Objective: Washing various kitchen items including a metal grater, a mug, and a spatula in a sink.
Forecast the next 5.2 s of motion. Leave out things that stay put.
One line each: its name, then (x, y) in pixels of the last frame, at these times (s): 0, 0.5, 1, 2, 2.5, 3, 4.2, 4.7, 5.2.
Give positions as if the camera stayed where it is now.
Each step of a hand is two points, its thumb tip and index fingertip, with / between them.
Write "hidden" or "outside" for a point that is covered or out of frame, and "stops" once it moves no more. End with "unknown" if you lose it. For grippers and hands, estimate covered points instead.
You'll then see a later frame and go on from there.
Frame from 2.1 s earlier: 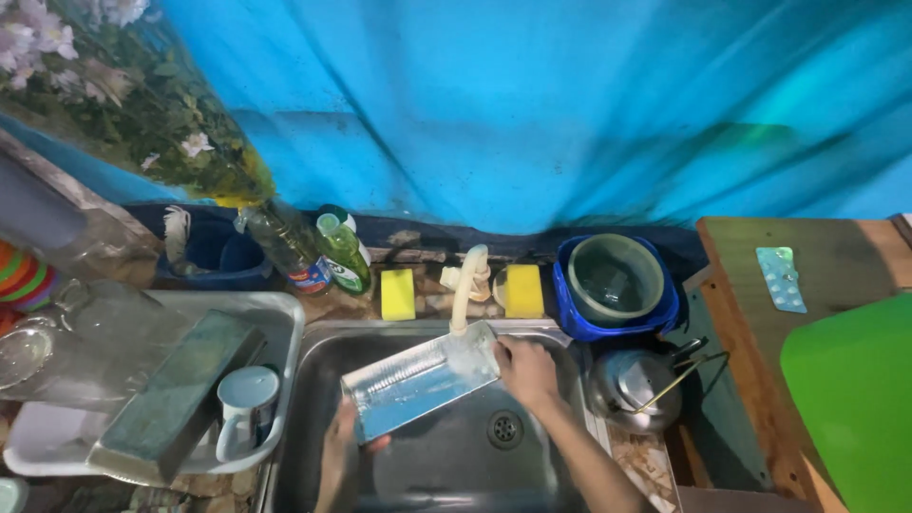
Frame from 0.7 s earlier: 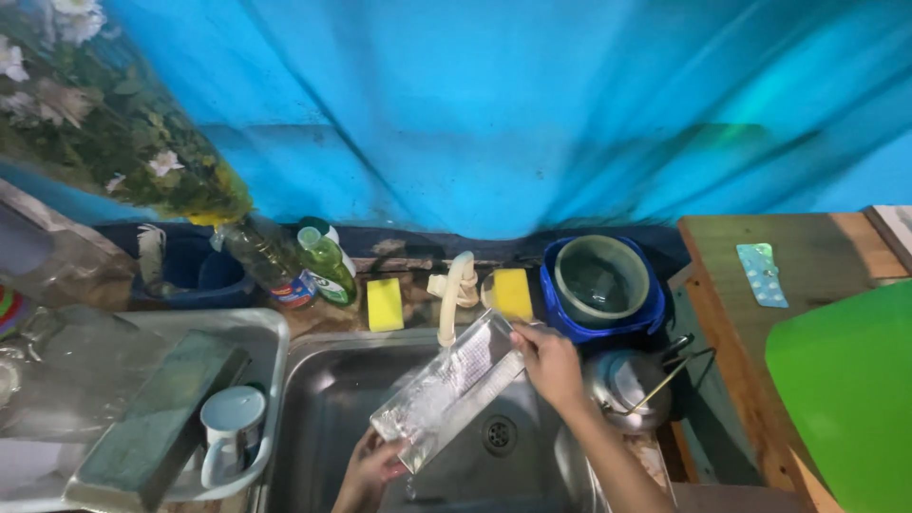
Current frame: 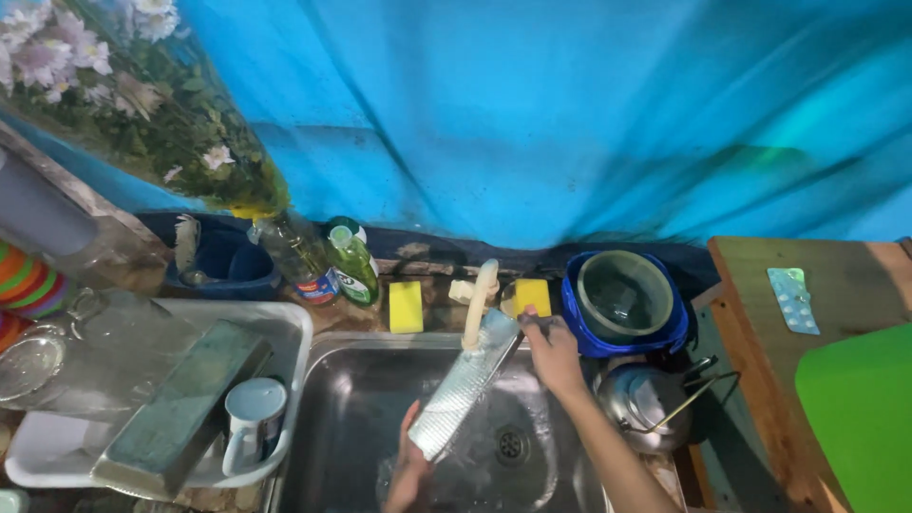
shiny textured metal loaf pan: (463, 385) (362, 397) (177, 376) (193, 358) stops
left hand: (424, 444)/(413, 406) (353, 465)/(294, 423) (207, 431)/(118, 416) (194, 407)/(132, 399) (232, 408)/(183, 388) (250, 410)/(204, 385) unknown
right hand: (528, 323)/(529, 324) (466, 350)/(476, 354) (446, 349)/(470, 363) (440, 355)/(451, 362) (434, 343)/(446, 360) (439, 349)/(450, 352) (425, 307)/(446, 288) (441, 355)/(434, 350) (463, 357)/(460, 363)

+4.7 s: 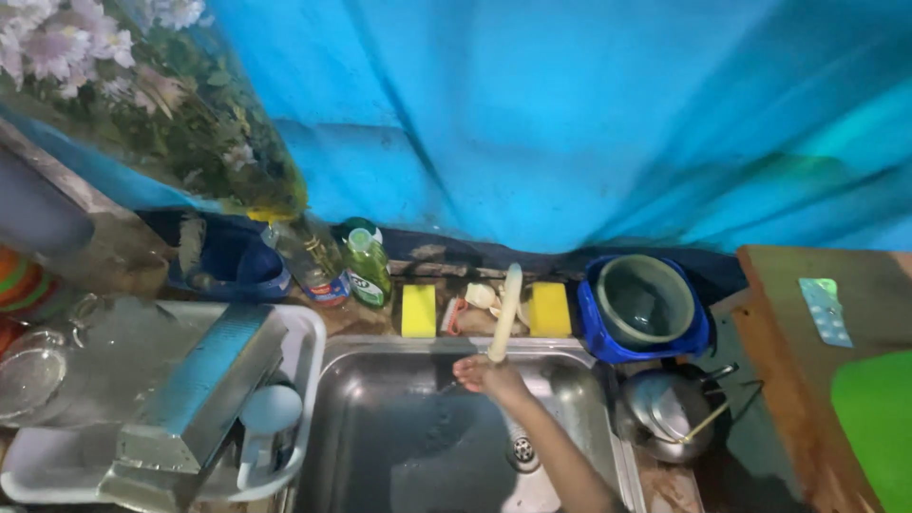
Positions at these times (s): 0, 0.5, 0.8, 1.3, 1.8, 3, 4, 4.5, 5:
black plastic spatula: hidden hidden (467, 405) (468, 413) (472, 406) (472, 392) (487, 408) (487, 418) (482, 406)
right hand: (469, 372)/(460, 366) (492, 374)/(487, 380) (458, 397)/(486, 343) (473, 359)/(486, 359) (457, 372)/(476, 367) (482, 397)/(484, 394) (481, 380)/(497, 337) (470, 367)/(491, 361) (514, 359)/(504, 343)

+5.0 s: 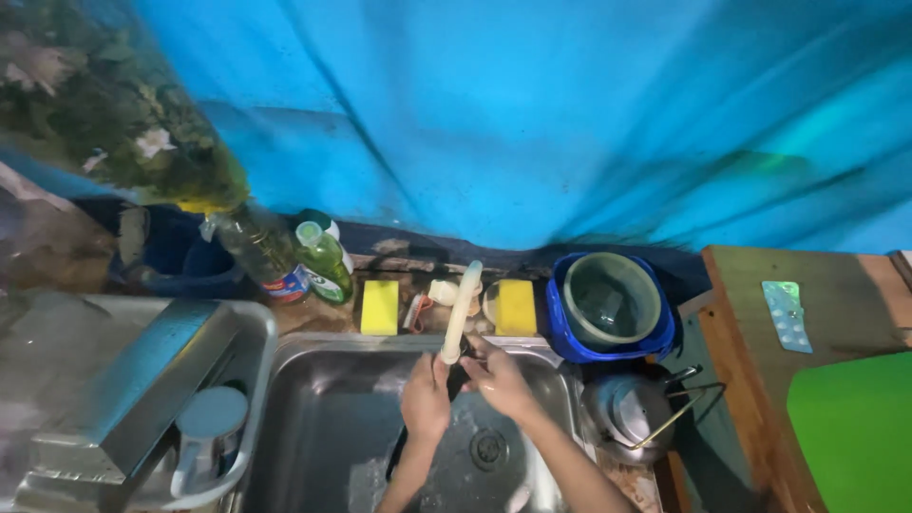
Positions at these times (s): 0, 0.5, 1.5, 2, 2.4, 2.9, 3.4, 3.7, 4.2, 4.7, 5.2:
black plastic spatula: (432, 406) (437, 391) (412, 428) (420, 423) (420, 420) (424, 405) (426, 399) (428, 382) (459, 383) (458, 373) (436, 391)
left hand: (438, 360)/(435, 366) (410, 431)/(422, 443) (362, 475)/(372, 487) (393, 472)/(403, 479) (393, 472)/(404, 477) (401, 457)/(413, 462) (400, 460)/(411, 461) (408, 442)/(419, 443) (456, 361)/(458, 358) (448, 412)/(449, 404) (426, 474)/(426, 478)
right hand: (464, 357)/(455, 341) (476, 345)/(475, 325) (424, 361)/(443, 369) (418, 382)/(444, 357) (417, 381)/(435, 354) (436, 370)/(428, 370) (448, 347)/(445, 349) (433, 397)/(430, 392) (456, 398)/(456, 397) (477, 373)/(480, 380) (434, 406)/(443, 395)

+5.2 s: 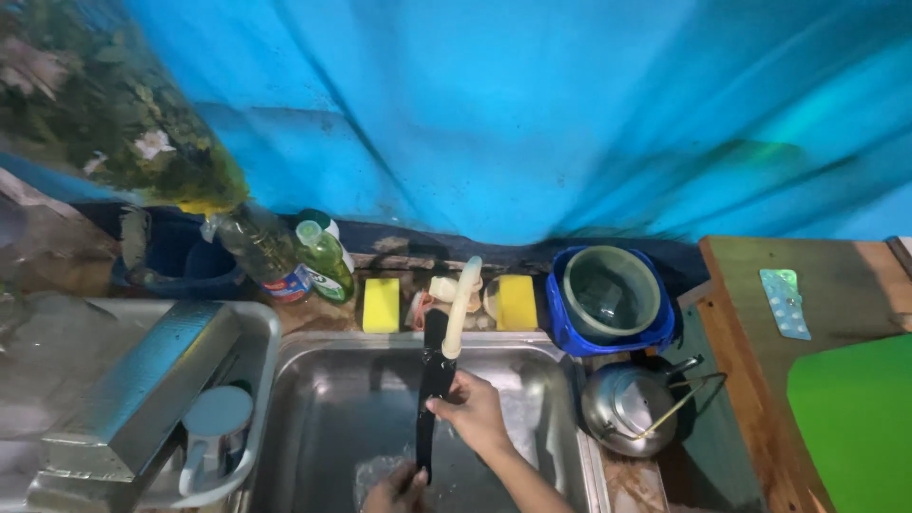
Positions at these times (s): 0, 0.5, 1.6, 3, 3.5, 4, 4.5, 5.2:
black plastic spatula: (432, 388) (434, 412) (422, 417) (407, 401) (401, 400) (368, 397) (373, 397) (408, 401)
left hand: (423, 471)/(423, 474) (411, 488)/(406, 487) (398, 492)/(392, 458) (414, 477)/(418, 475) (412, 473)/(416, 473) (392, 472)/(399, 465) (395, 472)/(400, 467) (413, 482)/(418, 477)
right hand: (429, 403)/(439, 391) (423, 360)/(445, 349) (433, 351)/(440, 366) (495, 315)/(508, 310) (514, 311)/(520, 313) (429, 390)/(432, 391) (432, 378)/(435, 368) (438, 357)/(430, 358)

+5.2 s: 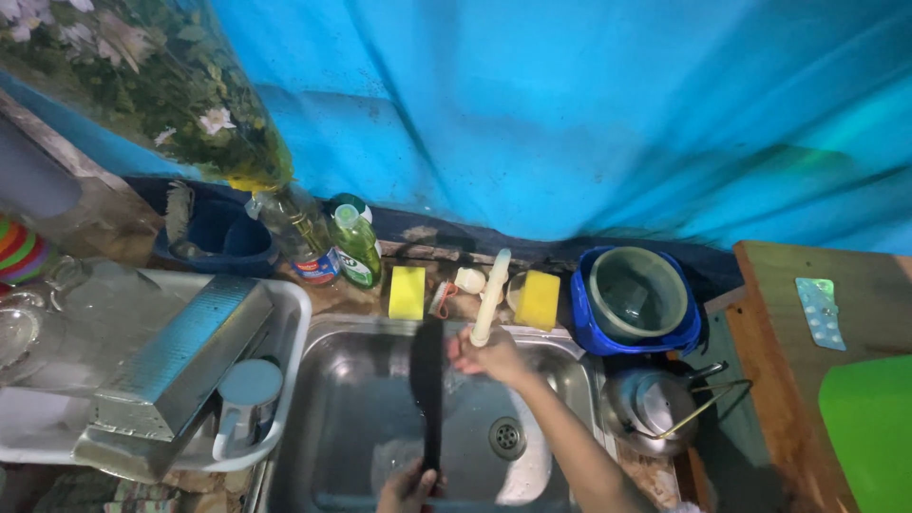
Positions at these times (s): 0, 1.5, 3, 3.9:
black plastic spatula: (429, 390) (451, 393) (443, 404) (458, 411)
left hand: (431, 470)/(436, 465) (445, 411)/(452, 413) (423, 473)/(418, 472) (446, 480)/(448, 478)
right hand: (465, 348)/(457, 348) (484, 347)/(479, 338) (433, 380)/(486, 329) (455, 347)/(479, 355)

